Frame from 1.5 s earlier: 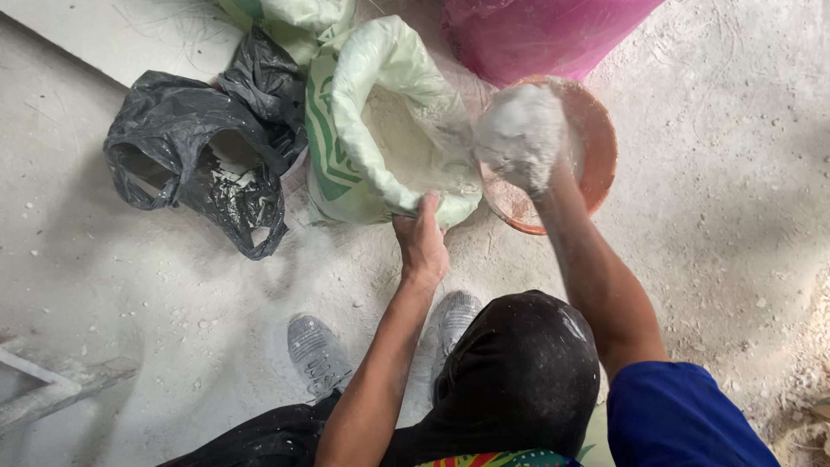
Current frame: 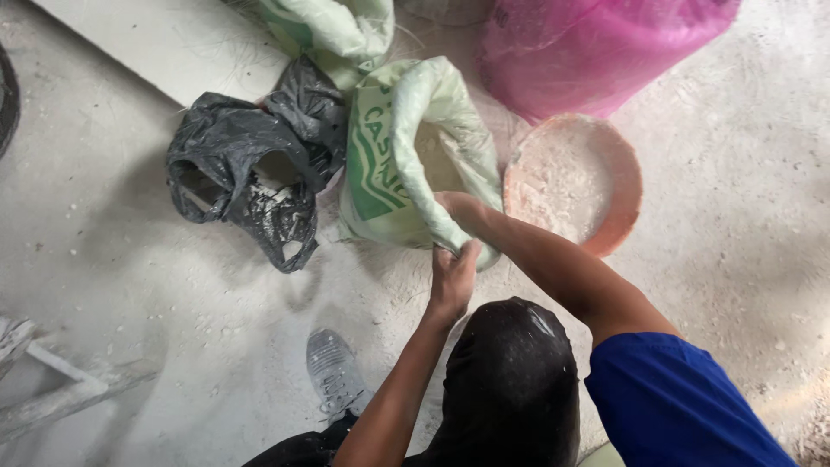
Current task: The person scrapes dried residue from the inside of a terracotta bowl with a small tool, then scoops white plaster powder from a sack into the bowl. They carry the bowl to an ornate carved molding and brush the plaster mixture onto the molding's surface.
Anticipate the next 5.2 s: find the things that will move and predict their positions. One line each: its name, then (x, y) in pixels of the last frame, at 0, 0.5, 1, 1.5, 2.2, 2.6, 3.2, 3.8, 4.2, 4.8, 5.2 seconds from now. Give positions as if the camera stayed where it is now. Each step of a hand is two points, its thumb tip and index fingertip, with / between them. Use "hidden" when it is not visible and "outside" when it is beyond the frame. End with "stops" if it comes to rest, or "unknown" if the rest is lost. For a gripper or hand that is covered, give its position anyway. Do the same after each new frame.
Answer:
light green plaster sack: (418, 156) (423, 158) (430, 161) (413, 151) (427, 160) (436, 166) (415, 162) stops
black plastic bag: (253, 166) (253, 166) (253, 166) (253, 166) (253, 166) (253, 166) (253, 166) (267, 138) (265, 139) (273, 190) (273, 190)
left hand: (471, 241)/(464, 224) (468, 230)/(458, 207) (456, 218)/(439, 189) (420, 207)/(421, 196) (464, 240)/(452, 223) (497, 245)/(451, 229) (390, 220)/(411, 219) (296, 216)/(299, 221) (304, 226)/(309, 226) (464, 242)/(466, 242) (505, 195)/(498, 176)
right hand: (406, 221)/(397, 219) (442, 177)/(428, 169) (577, 161)/(559, 148) (561, 189)/(578, 196) (396, 228)/(392, 230) (543, 169)/(540, 168) (508, 100)/(510, 97) (278, 165)/(275, 155) (281, 171)/(287, 168) (425, 111)/(433, 126) (564, 181)/(571, 179)

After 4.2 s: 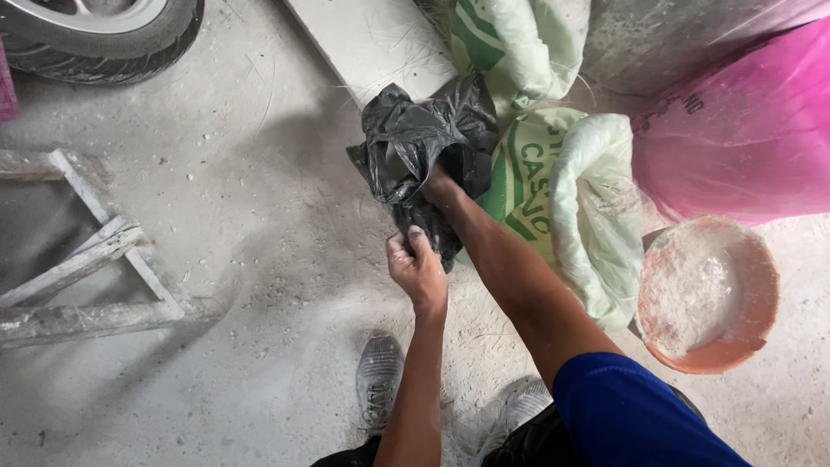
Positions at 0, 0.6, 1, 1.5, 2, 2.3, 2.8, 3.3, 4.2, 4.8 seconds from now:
terracotta-colored bowl: (707, 294) (707, 294) (707, 294) (694, 323) outside outside hidden hidden hidden hidden
black plastic bag: (425, 153) (416, 203) (416, 203) (416, 203) (416, 203) (416, 203) hidden hidden hidden hidden
left hand: (412, 240)/(415, 241) (557, 310)/(556, 310) (636, 287)/(624, 262) (666, 275)/(630, 264) (618, 448)/(572, 424) outside unknown
right hand: (394, 176)/(399, 174) (623, 191)/(624, 207) (685, 288)/(691, 289) (706, 346)/(702, 360) outside outside unknown

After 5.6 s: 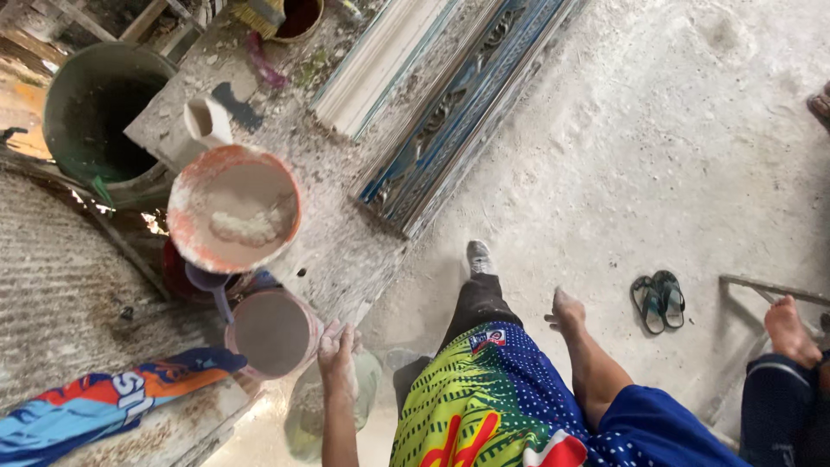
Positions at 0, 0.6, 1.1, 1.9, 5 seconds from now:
paintbrush with red-tipped handle: (262, 13) (262, 13) (262, 13) (262, 13) outside
left hand: (353, 331)/(343, 322) (385, 242)/(372, 245) (374, 219)/(374, 228) (361, 237)/(365, 246) (326, 191)/(303, 205)
right hand: (553, 281)/(548, 296) (497, 155)/(497, 153) (524, 174)/(525, 178) (534, 132)/(534, 140) outside

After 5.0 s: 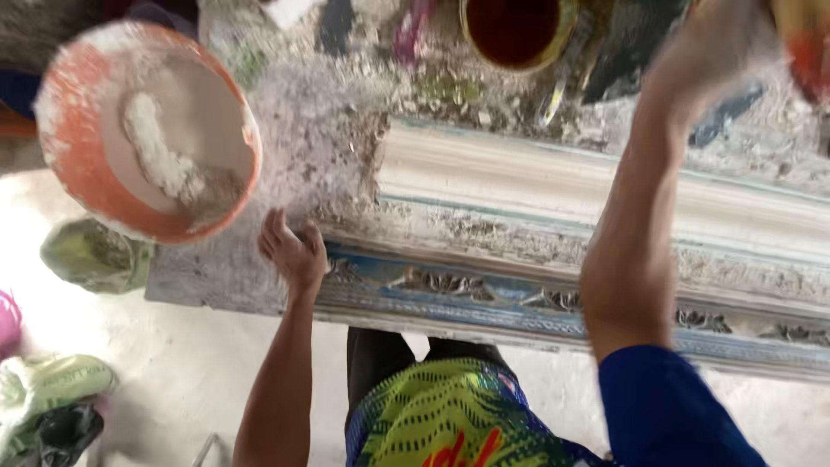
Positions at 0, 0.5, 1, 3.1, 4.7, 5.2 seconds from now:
paintbrush with red-tipped handle: (801, 36) (745, 191) (690, 344) outside outside outside
left hand: (313, 209)/(278, 193) (324, 218)/(284, 202) (284, 269)/(259, 255) outside/(826, 369) outside outside

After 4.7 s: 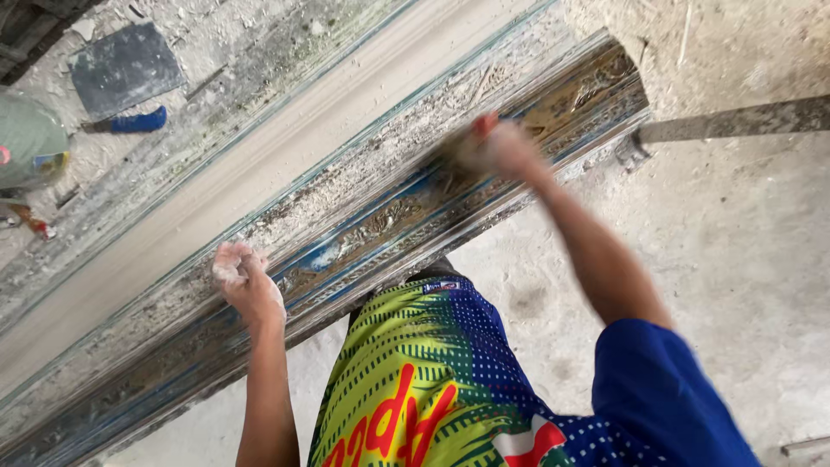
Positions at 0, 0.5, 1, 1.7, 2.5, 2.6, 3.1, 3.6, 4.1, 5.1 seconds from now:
paintbrush with red-tipped handle: (464, 147) (477, 181) (663, 102) (516, 130) (276, 281) (363, 225) (241, 350) (487, 196) (585, 111) (100, 387)
left hand: (243, 262)/(223, 255) (237, 276)/(217, 270) (244, 282)/(224, 275) (231, 299)/(212, 293) (140, 392)/(125, 390) (143, 390)/(132, 390) (172, 367)/(158, 361) (190, 364)/(174, 362) (191, 370)/(173, 367) (86, 449)/(75, 448)
right hand: (473, 132)/(489, 148) (478, 175)/(477, 163) (622, 103)/(625, 96) (496, 123)/(507, 131) (266, 282)/(271, 270) (347, 214)/(369, 223) (262, 347)/(248, 333) (476, 186)/(480, 180) (554, 94)/(559, 87) (81, 401)/(102, 389)

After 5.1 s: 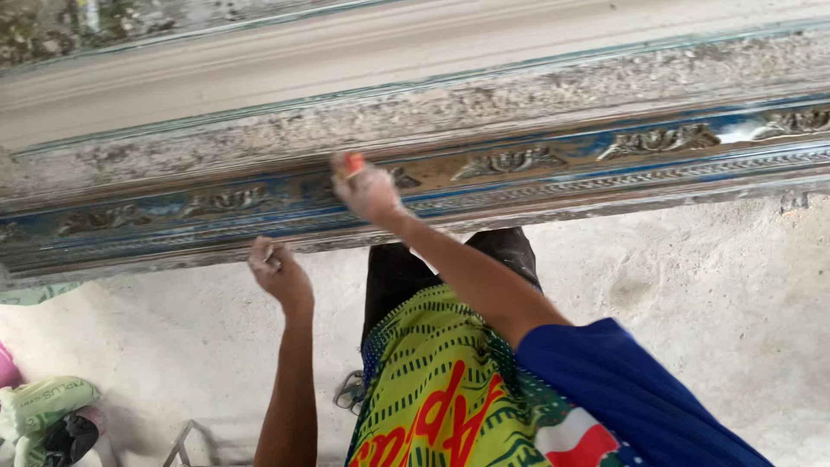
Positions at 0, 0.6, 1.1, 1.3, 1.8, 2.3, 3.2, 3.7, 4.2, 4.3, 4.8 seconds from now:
paintbrush with red-tipped handle: (345, 169) (574, 186) (534, 162) (365, 178) (146, 239) (509, 209) outside (280, 230) (4, 286) (6, 274) (318, 234)
left hand: (288, 236)/(274, 229) (257, 251)/(244, 241) (218, 237)/(205, 225) (171, 232)/(157, 219) (50, 233)/(36, 220) (88, 236)/(73, 221) outside outside outside outside (7, 206)/outside
right hand: (325, 175)/(338, 174) (563, 178)/(574, 167) (518, 156)/(530, 151) (354, 181)/(368, 168) (149, 243)/(128, 219) (506, 183)/(521, 182) outside (266, 217)/(281, 213) (5, 291)/(18, 282) outside (314, 232)/(319, 224)

